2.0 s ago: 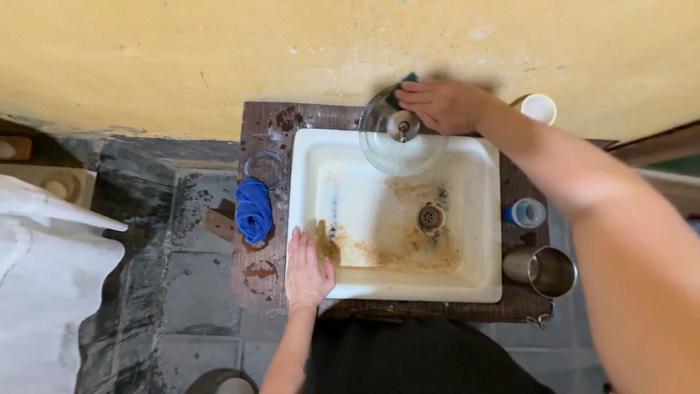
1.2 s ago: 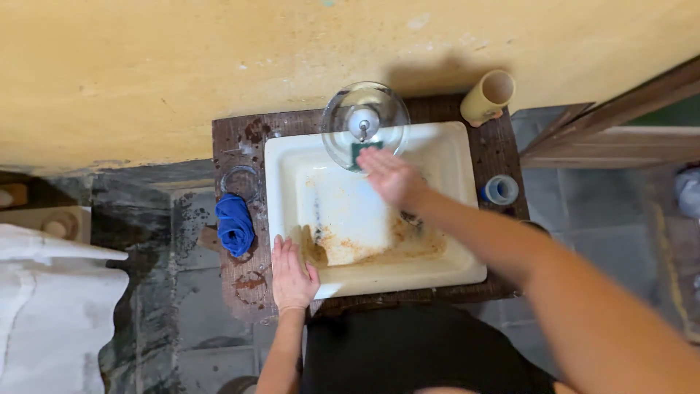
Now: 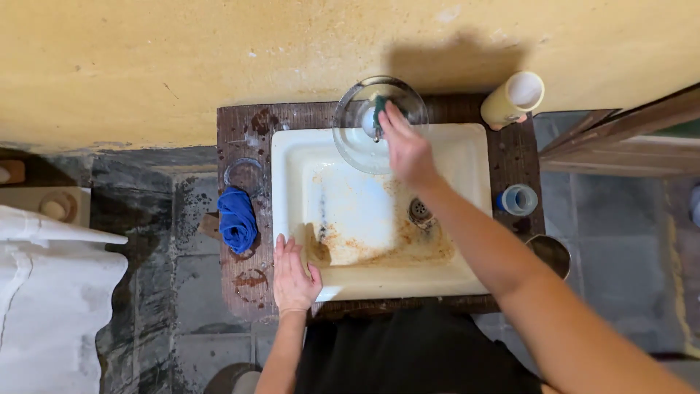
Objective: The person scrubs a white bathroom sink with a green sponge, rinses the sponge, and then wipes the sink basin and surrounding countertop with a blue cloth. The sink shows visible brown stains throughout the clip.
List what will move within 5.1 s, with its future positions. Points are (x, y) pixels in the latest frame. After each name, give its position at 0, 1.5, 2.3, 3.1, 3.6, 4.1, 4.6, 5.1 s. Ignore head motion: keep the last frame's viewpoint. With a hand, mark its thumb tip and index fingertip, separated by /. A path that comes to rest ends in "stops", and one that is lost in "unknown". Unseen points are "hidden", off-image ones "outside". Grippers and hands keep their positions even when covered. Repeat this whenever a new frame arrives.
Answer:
green sponge: (381, 111) (363, 131) (392, 143) (372, 148) (373, 153) (370, 142) (373, 146) (373, 149)
left hand: (310, 265)/(301, 246) (306, 264)/(297, 246) (307, 263)/(298, 245) (367, 185)/(373, 161) (365, 186)/(372, 163) (361, 178)/(370, 150) (362, 183)/(373, 158) (357, 188)/(370, 160)
right hand: (386, 134)/(379, 117) (326, 184)/(350, 139) (377, 190)/(384, 151) (374, 169)/(373, 155) (373, 179)/(373, 160) (373, 163)/(371, 149) (375, 168)/(372, 153) (380, 177)/(375, 160)

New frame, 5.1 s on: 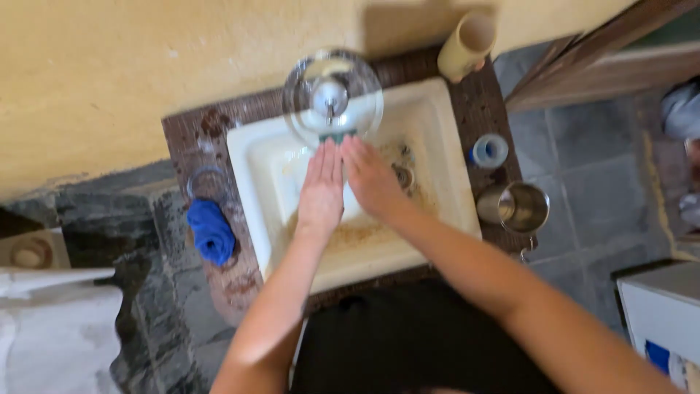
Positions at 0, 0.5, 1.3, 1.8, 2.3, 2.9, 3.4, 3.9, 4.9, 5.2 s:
left hand: (330, 182)/(337, 151) (331, 167)/(335, 137) (333, 164)/(335, 138) (337, 183)/(338, 157) (336, 169)/(338, 145) (334, 175)/(336, 149) (332, 161)/(333, 135) (332, 169)/(336, 144) (329, 166)/(333, 137) (310, 205)/(310, 162)
right hand: (350, 166)/(341, 150) (347, 155)/(338, 136) (346, 154)/(336, 137) (353, 173)/(342, 154) (348, 163)/(339, 145) (348, 164)/(338, 147) (345, 151)/(335, 133) (347, 161)/(338, 144) (342, 154)/(336, 136) (335, 163)/(337, 141)

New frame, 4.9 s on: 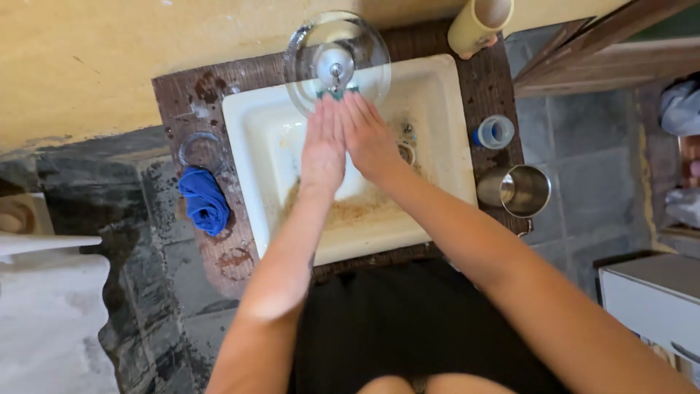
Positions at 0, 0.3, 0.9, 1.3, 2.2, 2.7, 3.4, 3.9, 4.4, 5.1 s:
green sponge: (337, 95) (338, 118) (347, 112) (362, 28) (373, 47) (391, 124) (348, 106) (349, 116) (332, 106) (383, 41)
left hand: (330, 136)/(336, 105) (308, 175)/(311, 129) (271, 231)/(276, 205) (271, 230)/(276, 202) (276, 225)/(276, 200) (277, 224)/(275, 200) (275, 220)/(275, 200) (275, 217)/(274, 196) (276, 215)/(275, 196) (273, 222)/(273, 199)
right hand: (345, 123)/(340, 103) (337, 132)/(341, 109) (343, 129)/(338, 112) (354, 41)/(351, 14) (354, 50)/(360, 46) (388, 114)/(390, 110) (390, 95)/(364, 92) (399, 94)/(372, 104) (390, 71)/(343, 91) (407, 16)/(381, 23)

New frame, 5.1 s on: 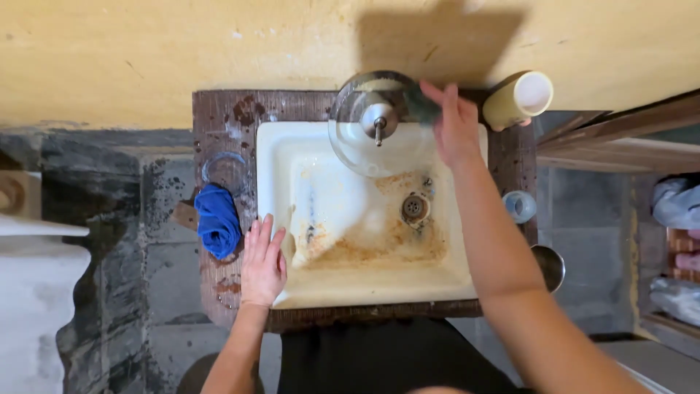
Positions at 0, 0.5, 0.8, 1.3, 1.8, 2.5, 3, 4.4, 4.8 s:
green sponge: (422, 104) (349, 101) (338, 122) (418, 112) (430, 131) (362, 157) (333, 116) (372, 119) (383, 128)
right hand: (452, 88)/(423, 86) (346, 90)/(344, 94) (334, 129)/(331, 124) (421, 99)/(428, 91) (424, 133)/(431, 122) (365, 173)/(358, 165) (323, 140)/(319, 122) (380, 136)/(366, 123) (390, 149)/(378, 137)

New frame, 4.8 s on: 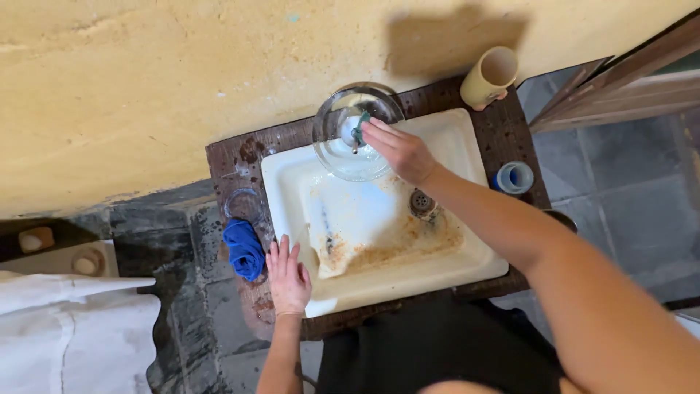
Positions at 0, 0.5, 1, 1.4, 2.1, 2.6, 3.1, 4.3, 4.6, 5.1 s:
green sponge: (362, 126) (362, 127) (360, 122) (358, 121) (356, 120) (357, 127) hidden (355, 134) (354, 130) (387, 110)
left hand: (301, 263)/(298, 244) (331, 217)/(325, 202) (347, 143)/(352, 143) (355, 124)/(359, 133) (350, 133)/(348, 141) (357, 124)/(353, 130) (355, 137)/(360, 137) (318, 190)/(302, 173) (336, 184)/(329, 171) (386, 154)/(373, 134)
right hand: (373, 143)/(360, 135) (368, 134)/(356, 127) (356, 132)/(361, 133) (353, 137)/(355, 141) (356, 123)/(357, 125) (358, 136)/(359, 137) (349, 140)/(353, 148) (349, 132)/(360, 128) (351, 127)/(364, 125) (395, 120)/(392, 118)

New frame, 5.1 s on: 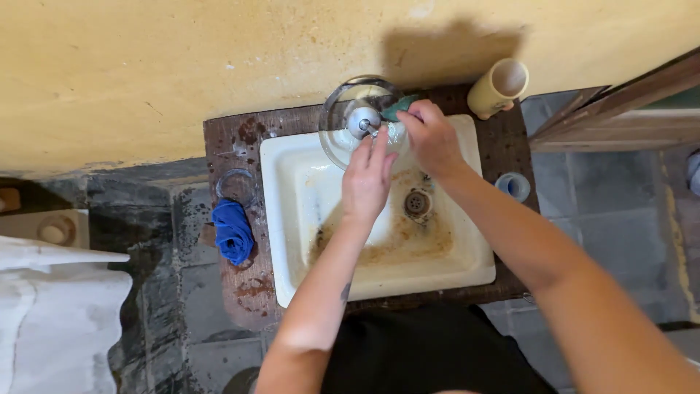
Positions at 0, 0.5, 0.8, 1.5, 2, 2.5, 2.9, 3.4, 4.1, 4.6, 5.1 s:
green sponge: (398, 109) (332, 106) (393, 143) (397, 114) (358, 160) (359, 164) (361, 149) (360, 157) (370, 179) (363, 164) (372, 163)
left hand: (394, 152)/(383, 131) (351, 159)/(372, 144) (331, 214)/(331, 192) (309, 269)/(307, 253) (358, 190)/(367, 163) (356, 187)/(367, 165) (352, 169)/(361, 149) (354, 189)/(366, 164) (342, 126)/(333, 96) (345, 119)/(334, 90) (346, 117)/(336, 88)
right hand: (404, 120)/(401, 118) (343, 111)/(336, 110) (393, 157)/(386, 149) (388, 140)/(390, 119) (372, 179)/(363, 163) (374, 187)/(367, 170) (368, 169)/(364, 154) (371, 186)/(372, 168) (374, 183)/(375, 179) (387, 170)/(380, 170) (393, 169)/(388, 170)

